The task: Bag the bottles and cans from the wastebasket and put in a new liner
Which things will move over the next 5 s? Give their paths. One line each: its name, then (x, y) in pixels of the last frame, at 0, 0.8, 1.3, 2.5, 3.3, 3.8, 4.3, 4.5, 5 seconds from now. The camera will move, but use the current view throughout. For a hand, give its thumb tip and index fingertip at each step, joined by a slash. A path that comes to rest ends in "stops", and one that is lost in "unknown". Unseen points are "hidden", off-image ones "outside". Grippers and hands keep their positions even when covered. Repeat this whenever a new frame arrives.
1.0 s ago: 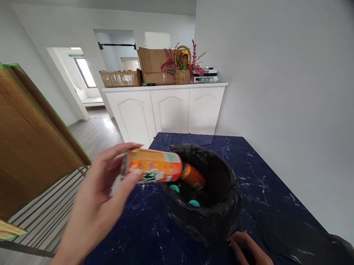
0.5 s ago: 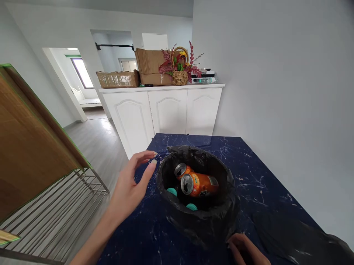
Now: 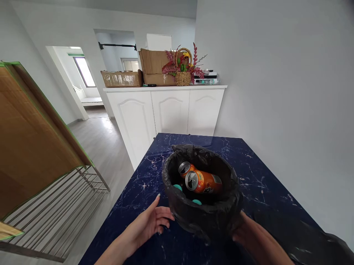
filled black trash bag: (202, 199) (204, 181) (208, 162) hidden hidden hidden outside outside outside
left hand: (162, 196)/(173, 216) (164, 151)/(148, 163) (177, 105)/(160, 116) unknown
right hand: (240, 214)/(227, 211) (264, 140)/(271, 128) (268, 105)/(279, 94) unknown

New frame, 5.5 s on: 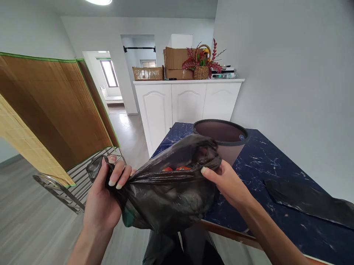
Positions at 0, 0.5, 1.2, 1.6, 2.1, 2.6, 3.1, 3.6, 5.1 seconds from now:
filled black trash bag: (169, 190) (159, 194) (159, 187) (154, 188) (156, 198) (158, 200) (163, 198) (161, 199) (163, 196)
left hand: (111, 155)/(111, 165) (105, 156)/(109, 167) (98, 147)/(101, 153) (105, 150)/(108, 157) (134, 147)/(136, 163) (151, 159)/(153, 172) (162, 168)/(163, 180) (153, 162)/(154, 171) (163, 181)/(140, 155)
right hand: (197, 170)/(194, 161) (215, 147)/(215, 154) (186, 181)/(197, 152) (184, 146)/(179, 144) (164, 150)/(174, 161) unknown

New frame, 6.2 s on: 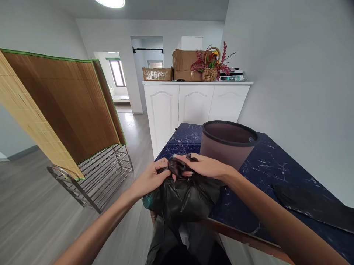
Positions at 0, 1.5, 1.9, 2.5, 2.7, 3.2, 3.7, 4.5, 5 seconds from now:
filled black trash bag: (181, 193) (171, 190) (174, 185) (172, 190) (183, 200) (338, 187) (294, 155) (290, 154) (290, 154)
left hand: (173, 173)/(174, 181) (170, 153)/(170, 163) (167, 152)/(164, 156) (165, 149)/(166, 154) (157, 148)/(168, 152) (181, 157)/(181, 165) (186, 165)/(184, 170) (185, 166)/(184, 170) (183, 168)/(184, 172)
right hand: (174, 157)/(185, 173) (186, 185)/(186, 193) (194, 197)/(196, 206) (174, 179)/(175, 181) (195, 182)/(194, 187) outside (305, 141)/(306, 143) (263, 178)/(262, 181) (256, 184)/(256, 186)

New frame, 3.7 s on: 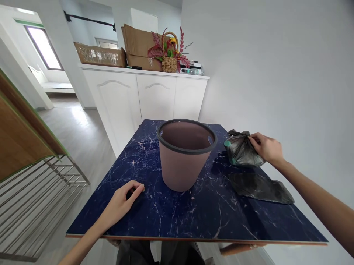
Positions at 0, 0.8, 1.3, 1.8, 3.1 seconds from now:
right hand: (249, 138)/(250, 139) (223, 181)/(222, 181) (218, 187)/(218, 187) (218, 185)/(218, 186) (220, 184)/(218, 186)

